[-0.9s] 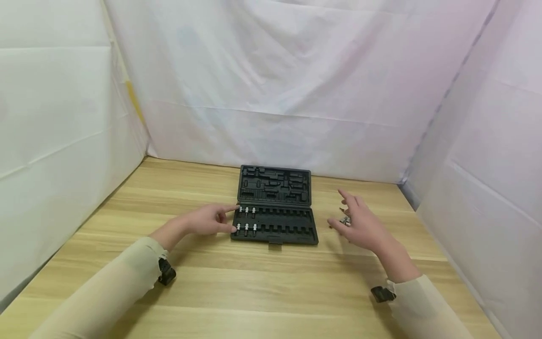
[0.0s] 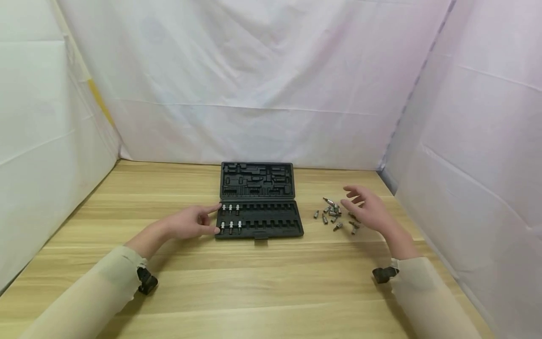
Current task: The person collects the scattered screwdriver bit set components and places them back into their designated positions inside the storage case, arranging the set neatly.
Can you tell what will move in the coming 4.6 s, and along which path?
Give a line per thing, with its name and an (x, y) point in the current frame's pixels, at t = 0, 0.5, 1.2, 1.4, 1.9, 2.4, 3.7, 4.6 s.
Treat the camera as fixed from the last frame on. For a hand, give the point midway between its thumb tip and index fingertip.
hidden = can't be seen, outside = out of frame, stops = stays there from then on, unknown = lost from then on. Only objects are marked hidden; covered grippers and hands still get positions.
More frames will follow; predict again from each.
silver socket screwdriver bit: hidden (358, 215) (358, 215) (358, 215) (358, 215) (361, 215) (316, 184) (277, 185)
right hand: (345, 195) (362, 205) (364, 214) (363, 215) (364, 217) (367, 217) (318, 183) (277, 183)

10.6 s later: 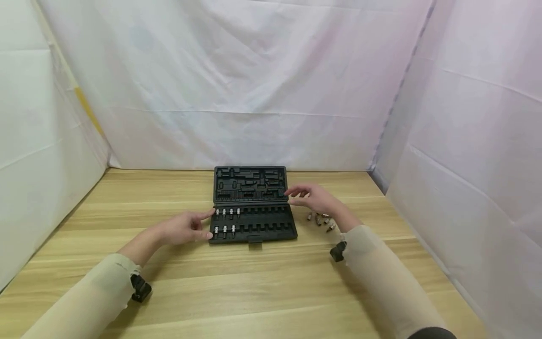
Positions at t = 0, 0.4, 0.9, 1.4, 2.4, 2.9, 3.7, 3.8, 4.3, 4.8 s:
silver socket screwdriver bit: hidden hidden (345, 215) (344, 215) (347, 213) (347, 208) (327, 193) (323, 193) (303, 191) (284, 190)
right hand: (288, 199) (321, 201) (346, 211) (345, 214) (349, 213) (347, 209) (327, 193) (323, 193) (304, 190) (283, 189)

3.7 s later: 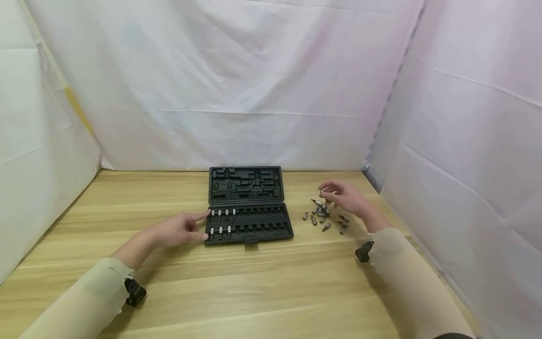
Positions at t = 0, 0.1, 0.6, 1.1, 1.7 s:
silver socket screwdriver bit: (322, 192) (319, 192) (299, 190) (279, 190) (259, 192)
right hand: (322, 193) (318, 193) (299, 190) (279, 189) (258, 193)

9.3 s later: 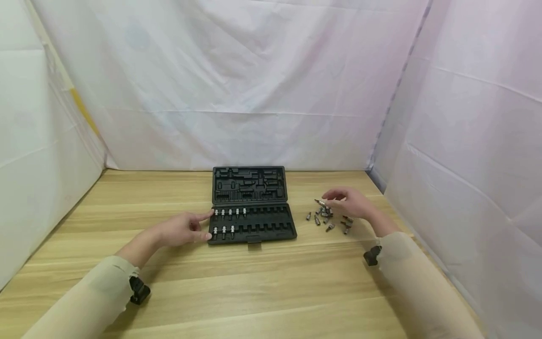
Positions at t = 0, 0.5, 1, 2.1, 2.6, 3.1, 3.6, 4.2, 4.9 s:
silver socket screwdriver bit: (348, 218) (348, 218) (348, 218) (336, 205) (317, 201) (301, 199) (288, 197) (272, 195) (256, 199)
right hand: (326, 201) (350, 215) (350, 219) (340, 206) (320, 202) (303, 197) (287, 194) (272, 194) (255, 200)

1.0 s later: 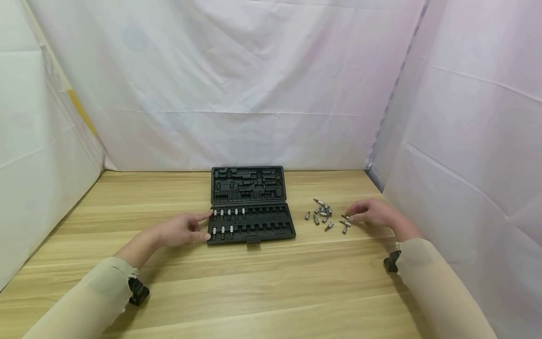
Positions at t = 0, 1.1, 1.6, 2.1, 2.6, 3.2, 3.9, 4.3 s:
silver socket screwdriver bit: (346, 218) (335, 204) (315, 201) (300, 198) (286, 196) (271, 195) (255, 199) (250, 207)
right hand: (349, 218) (339, 205) (318, 202) (301, 197) (285, 194) (270, 194) (254, 200) (248, 208)

